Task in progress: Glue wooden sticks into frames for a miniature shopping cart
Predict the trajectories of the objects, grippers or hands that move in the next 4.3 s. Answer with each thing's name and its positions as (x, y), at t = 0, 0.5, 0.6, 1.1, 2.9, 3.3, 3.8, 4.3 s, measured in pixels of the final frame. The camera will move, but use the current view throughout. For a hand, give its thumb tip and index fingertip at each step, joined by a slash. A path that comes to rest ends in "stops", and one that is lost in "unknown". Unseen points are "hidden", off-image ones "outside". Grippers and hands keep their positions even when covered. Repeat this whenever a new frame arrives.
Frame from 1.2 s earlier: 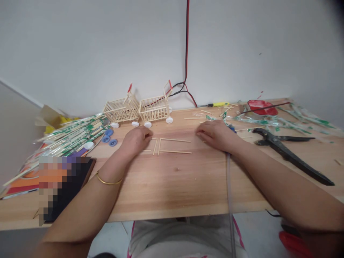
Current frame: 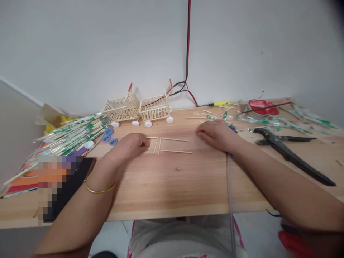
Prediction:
blue hot glue gun: (233, 129) (233, 129) (233, 129) (233, 129) (257, 124) (325, 107) (287, 118) (185, 127)
left hand: (144, 147)/(145, 151) (144, 148)/(145, 151) (144, 148)/(145, 151) (135, 124)/(136, 125) (198, 128)/(190, 94) (209, 111)/(206, 112) (194, 114)/(198, 116) unknown
right hand: (200, 134)/(198, 134) (200, 133)/(198, 134) (200, 133)/(198, 135) (201, 133)/(198, 134) (255, 139)/(249, 130) (302, 124)/(293, 116) (277, 118)/(258, 133) (177, 132)/(178, 136)

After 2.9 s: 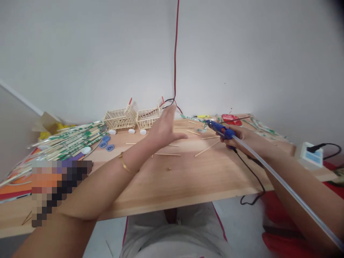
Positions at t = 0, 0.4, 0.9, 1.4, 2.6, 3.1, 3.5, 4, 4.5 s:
blue hot glue gun: (223, 130) (251, 119) (232, 125) (174, 133) (164, 135) (164, 135) (163, 135) (164, 133) (165, 131)
long wooden stick: (134, 144) (134, 144) (134, 144) hidden (144, 143) stops
left hand: (184, 133)/(177, 109) (192, 122)/(190, 122) (181, 123)/(183, 125) unknown
right hand: (223, 141)/(219, 135) (244, 130)/(240, 125) (227, 125)/(221, 136) (168, 137)/(169, 140) (159, 140)/(160, 141) (159, 141)/(163, 142) (159, 140)/(160, 141) (160, 138)/(161, 140) (160, 135)/(167, 140)

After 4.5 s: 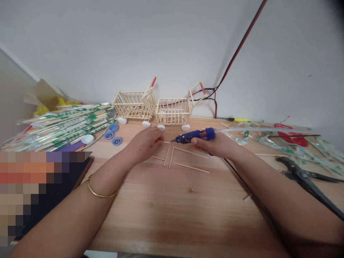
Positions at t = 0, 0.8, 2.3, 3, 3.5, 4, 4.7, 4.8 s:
right hand: (189, 140)/(194, 147) (189, 141)/(191, 147) (195, 136)/(195, 145) stops

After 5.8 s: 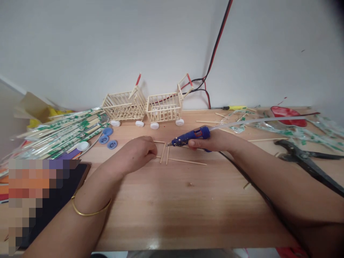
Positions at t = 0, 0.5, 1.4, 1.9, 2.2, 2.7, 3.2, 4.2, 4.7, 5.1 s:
blue hot glue gun: (192, 136) (188, 145) (188, 143) (189, 141) (190, 141) (192, 135) (193, 135) (194, 134) (231, 145) (249, 150)
long wooden stick: (157, 157) (157, 156) (158, 152) (158, 152) (158, 152) (157, 153) (158, 156) (158, 157) (151, 155) (149, 156)
left hand: (155, 154)/(155, 158) (154, 153)/(155, 157) (155, 150)/(155, 154) (155, 149)/(155, 153) (156, 149)/(155, 152) (154, 150)/(154, 155) (156, 152)/(155, 157) (156, 153)/(156, 156) (148, 141)/(150, 144) (148, 143)/(149, 145)
right hand: (188, 144)/(192, 149) (183, 156)/(184, 155) (183, 154)/(180, 151) (184, 152)/(179, 148) (184, 151)/(178, 146) (186, 142)/(176, 139) (186, 143)/(183, 143) (187, 142)/(181, 139) (227, 154)/(234, 144) (246, 161)/(246, 151)

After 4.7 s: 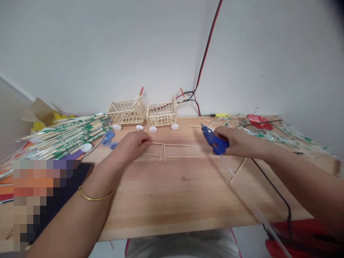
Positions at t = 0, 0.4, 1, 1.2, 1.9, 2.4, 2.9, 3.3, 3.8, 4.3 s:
blue hot glue gun: (214, 141) (229, 147) (228, 142) stops
left hand: (149, 142)/(150, 145) (148, 143)/(149, 146) (150, 154)/(152, 155) (151, 154)/(152, 156) (153, 153)/(153, 157) (152, 153)/(153, 157) (153, 153)/(153, 156) (145, 135)/(147, 137) (164, 158)/(160, 157) (159, 160)/(154, 154)
right hand: (213, 151)/(218, 143) (229, 158)/(230, 150) (182, 143)/(181, 145) (171, 143)/(169, 146) (163, 152)/(162, 155) (162, 153)/(161, 155) (164, 150)/(162, 152) (182, 140)/(180, 143) (179, 145)/(180, 147) (178, 145)/(178, 146)

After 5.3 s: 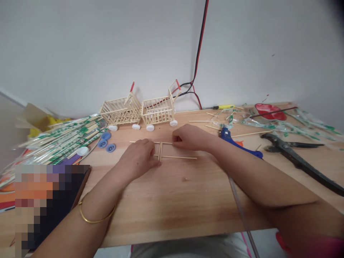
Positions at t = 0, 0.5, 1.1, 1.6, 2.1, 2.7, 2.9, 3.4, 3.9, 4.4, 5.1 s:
long wooden stick: (154, 156) (154, 156) (154, 156) (153, 156) hidden hidden hidden hidden (146, 155) stops
left hand: (158, 161)/(151, 157) (158, 161)/(151, 157) (158, 162)/(152, 158) (148, 152)/(150, 155) (153, 153)/(155, 157) (153, 154)/(156, 157) (153, 154)/(156, 157) (151, 152)/(153, 154) (132, 134)/(136, 134) (142, 137)/(144, 138) (148, 135)/(144, 142)
right hand: (176, 143)/(178, 144) (176, 143)/(178, 144) (176, 144)/(177, 144) (168, 143)/(167, 145) (162, 152)/(161, 155) (162, 152)/(159, 154) (162, 152)/(159, 154) (163, 149)/(161, 151) (167, 136)/(167, 139) (177, 141)/(177, 143) (185, 135)/(185, 139)

